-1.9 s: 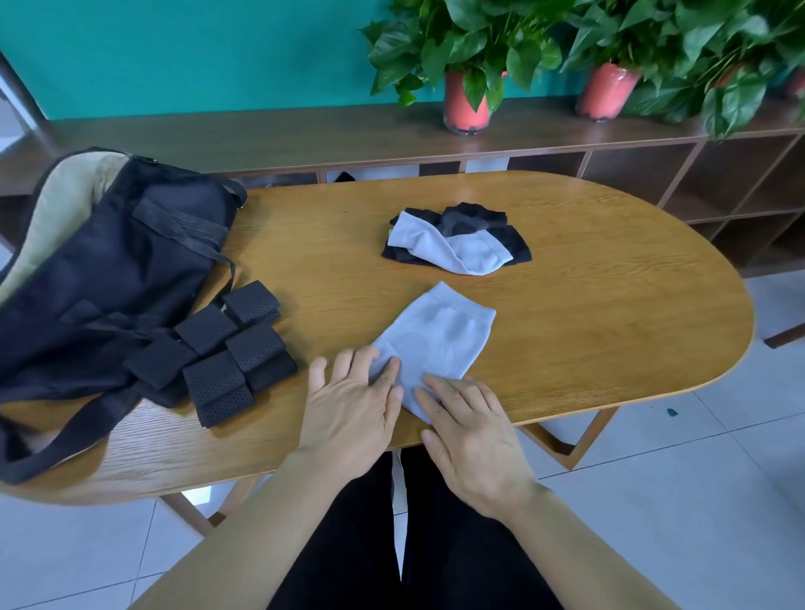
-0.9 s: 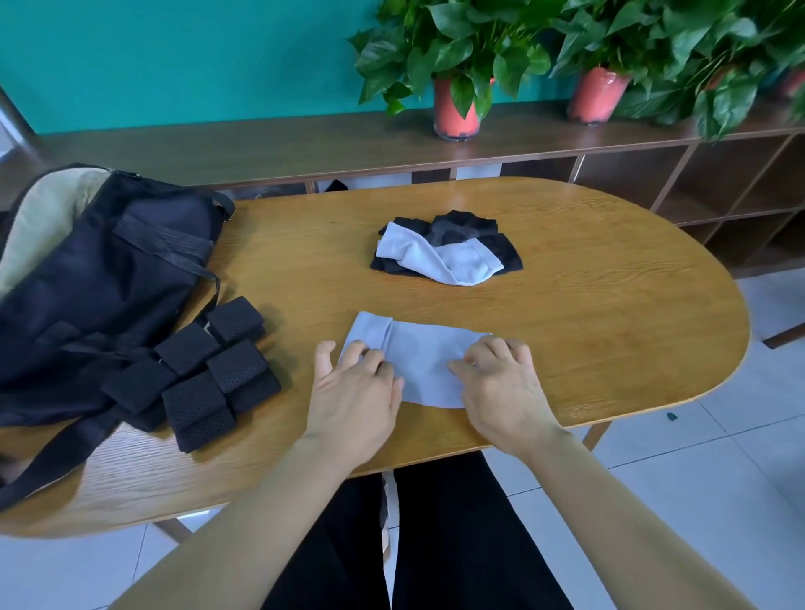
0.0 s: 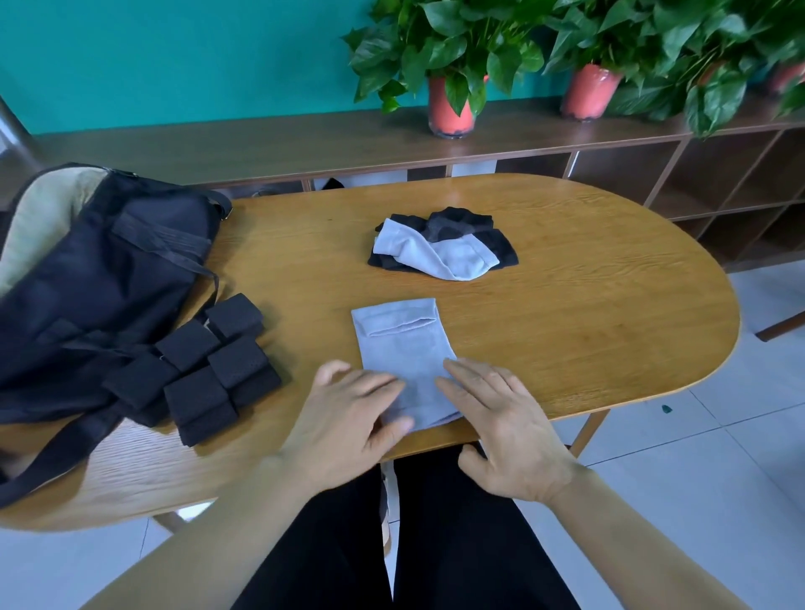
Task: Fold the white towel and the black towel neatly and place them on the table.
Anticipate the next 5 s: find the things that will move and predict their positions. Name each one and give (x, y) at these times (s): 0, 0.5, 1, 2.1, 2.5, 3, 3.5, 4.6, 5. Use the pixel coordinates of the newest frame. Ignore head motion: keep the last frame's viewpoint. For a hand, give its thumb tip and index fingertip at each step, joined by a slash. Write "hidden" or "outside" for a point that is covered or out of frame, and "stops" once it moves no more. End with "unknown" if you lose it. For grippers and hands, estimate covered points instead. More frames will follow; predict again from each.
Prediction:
white towel: (406, 362) (407, 372) (398, 364) (396, 368) (397, 403) (390, 385) (387, 373) (396, 369) (476, 322)
left hand: (410, 414)/(401, 388) (387, 396)/(380, 402) (367, 392)/(364, 367) (411, 449)/(389, 384) (386, 459)/(396, 431) (361, 380)/(353, 383) (352, 351)/(335, 338) (372, 380)/(385, 335) (444, 347)/(468, 315)
right hand: (467, 443)/(443, 384) (457, 398)/(464, 411) (432, 359)/(449, 372) (410, 431)/(416, 387) (457, 447)/(430, 426) (433, 376)/(436, 388) (421, 342)/(429, 359) (419, 381)/(413, 363) (494, 360)/(496, 339)

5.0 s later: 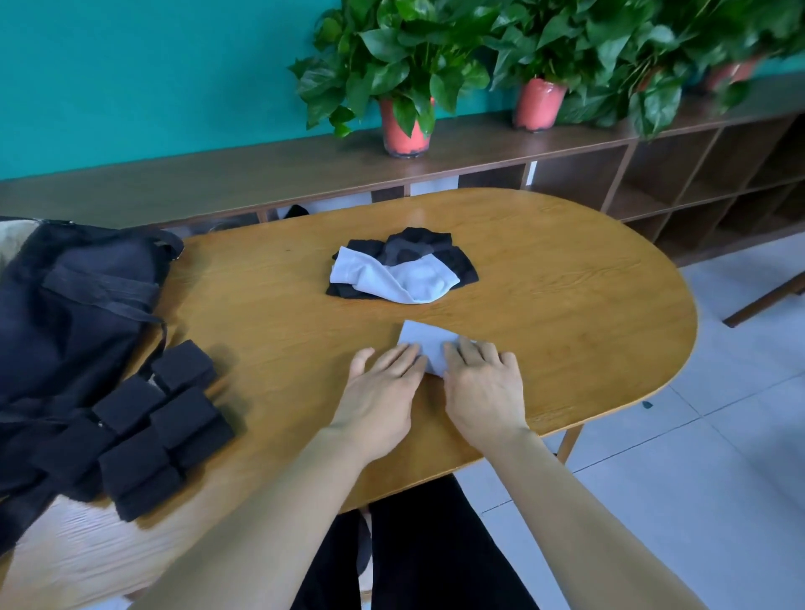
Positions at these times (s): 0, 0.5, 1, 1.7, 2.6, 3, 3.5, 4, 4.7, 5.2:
white towel: (435, 348) (520, 309) (523, 295) (535, 305) stops
white towel: (394, 278) (394, 278) (394, 278) (389, 271) (401, 354) (410, 348) (384, 382) (375, 420) (376, 407) (366, 405)
black towel with gray ring: (453, 263) (453, 263) (453, 263) (453, 263) (404, 283) (379, 300) (366, 288) (361, 293) stops
black towel with gray ring: (405, 247) (405, 247) (405, 247) (405, 247) (378, 274) (349, 271) (332, 268) stops
left hand: (405, 377)/(427, 342) (477, 329)/(506, 296) (455, 318)/(486, 282) (291, 322)/(313, 283) (361, 333)/(376, 303) (317, 319)/(339, 296) (323, 311)/(346, 280) (358, 382)/(352, 372) (375, 389)/(348, 336) (356, 431)/(346, 371)
right hand: (459, 385)/(460, 362) (535, 346)/(537, 331) (530, 330)/(535, 307) (389, 282)/(380, 282) (401, 365)/(410, 345) (420, 363)/(428, 347) (393, 394)/(404, 383) (374, 376)/(389, 335) (375, 367)/(385, 322) (372, 437)/(382, 378)

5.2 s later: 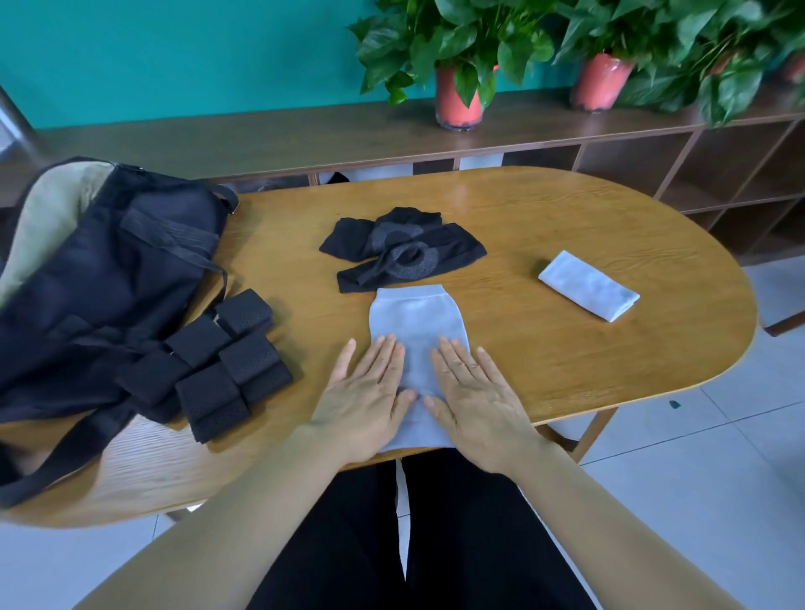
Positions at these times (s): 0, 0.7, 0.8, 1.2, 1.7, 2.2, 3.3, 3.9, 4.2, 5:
white towel: (419, 365) (417, 368) (419, 368) (417, 351) (416, 347) (417, 342) (417, 334) (433, 346) (427, 356) (428, 382)
left hand: (414, 385)/(400, 331) (416, 406)/(408, 368) (425, 443)/(408, 401) (394, 385)/(366, 403) (384, 366)/(379, 340) (423, 407)/(420, 367) (440, 375)/(437, 360) (405, 359)/(394, 374) (365, 377)/(382, 361) (424, 448)/(413, 426)
right hand: (428, 392)/(435, 341) (432, 443)/(434, 381) (449, 456)/(436, 404) (455, 384)/(483, 402) (455, 365)/(460, 343) (450, 373)/(442, 364) unknown

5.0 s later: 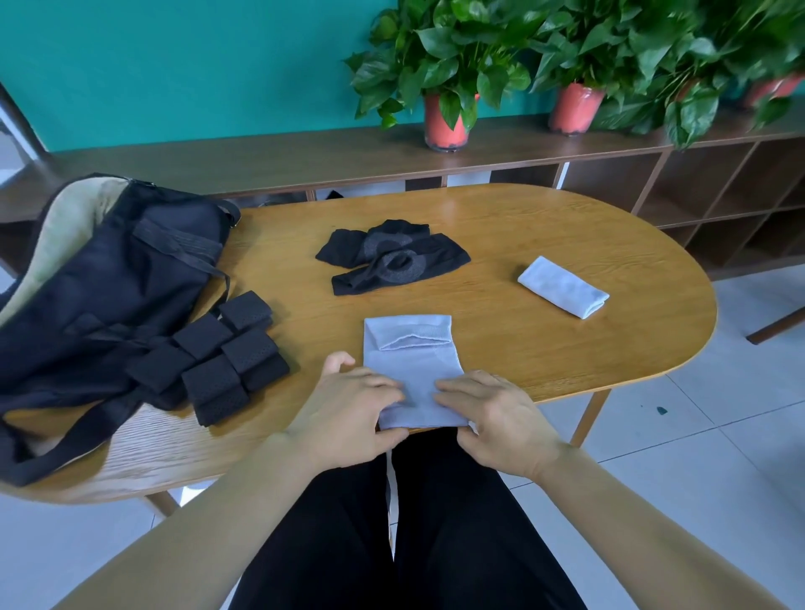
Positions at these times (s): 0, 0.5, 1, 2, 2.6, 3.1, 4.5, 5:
white towel: (414, 370) (412, 355) (412, 355) (412, 356) (408, 378) (409, 362) (410, 358) (434, 342)
left hand: (408, 428)/(400, 410) (384, 355)/(381, 342) (382, 368)/(376, 367) (422, 405)/(402, 338) (402, 414)/(397, 394) (381, 344)/(374, 341) (399, 378)/(402, 337) (415, 371)/(417, 327)
right hand: (465, 429)/(440, 406) (451, 368)/(445, 352) (450, 373)/(451, 349) (419, 386)/(428, 339) (448, 396)/(431, 374) (436, 335)/(439, 336) (430, 373)/(419, 351) (460, 368)/(446, 349)

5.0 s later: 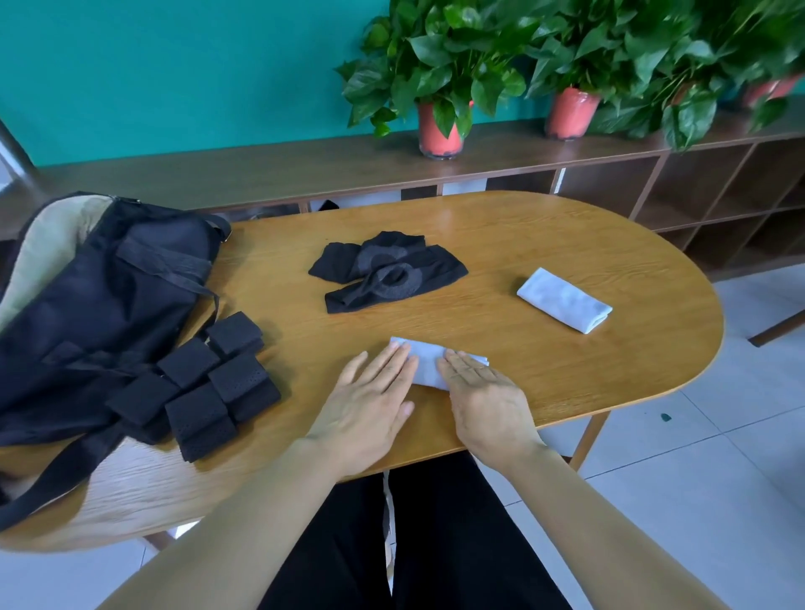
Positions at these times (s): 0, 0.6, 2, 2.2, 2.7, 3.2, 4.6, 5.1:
white towel: (431, 365) (518, 326) (522, 292) stops
black towel with gray ring: (396, 280) (396, 280) (396, 280) (398, 277) (404, 327) (428, 368) stops
left hand: (411, 398)/(413, 349) (497, 339)/(499, 305) (375, 299)/(386, 269) (337, 293)/(348, 263) (318, 304)/(349, 272) (402, 320)/(401, 290) (420, 391)/(412, 346) (416, 398)/(418, 353)
right hand: (459, 390)/(444, 370) (532, 355)/(526, 347) (435, 333)/(434, 315) (390, 315)/(389, 292) (420, 325)/(421, 341) (449, 338)/(443, 345) (436, 396)/(442, 350) (442, 398)/(445, 351)

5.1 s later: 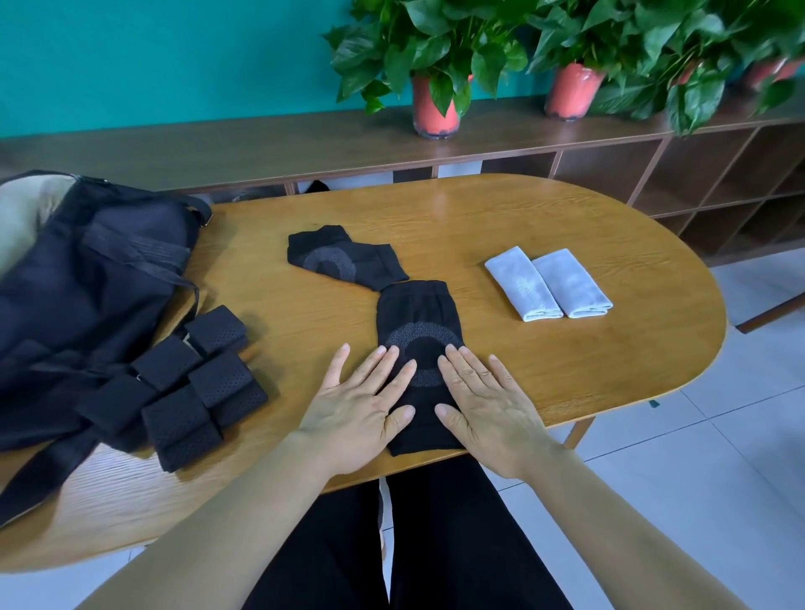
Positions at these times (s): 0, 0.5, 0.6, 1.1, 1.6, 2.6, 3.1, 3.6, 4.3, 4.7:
black towel with gray ring: (421, 362) (428, 368) (429, 369) (432, 378) (432, 367) (426, 362) (424, 353) (426, 357) (426, 364) (419, 360)
left hand: (413, 401)/(414, 352) (427, 427)/(427, 367) (431, 460)/(426, 381) (419, 477)/(404, 435) (414, 398)/(382, 421) (397, 398)/(388, 377) (426, 419)/(430, 386) (408, 415)/(439, 389) (417, 402)/(422, 379) (440, 386)/(413, 397)
right hand: (440, 401)/(443, 350) (436, 440)/(436, 376) (450, 466)/(439, 397) (477, 453)/(453, 412) (473, 401)/(470, 406) (463, 374)/(476, 358) (471, 398)/(461, 379) (461, 414)/(450, 383) (482, 358)/(455, 339) (474, 358)/(449, 342)

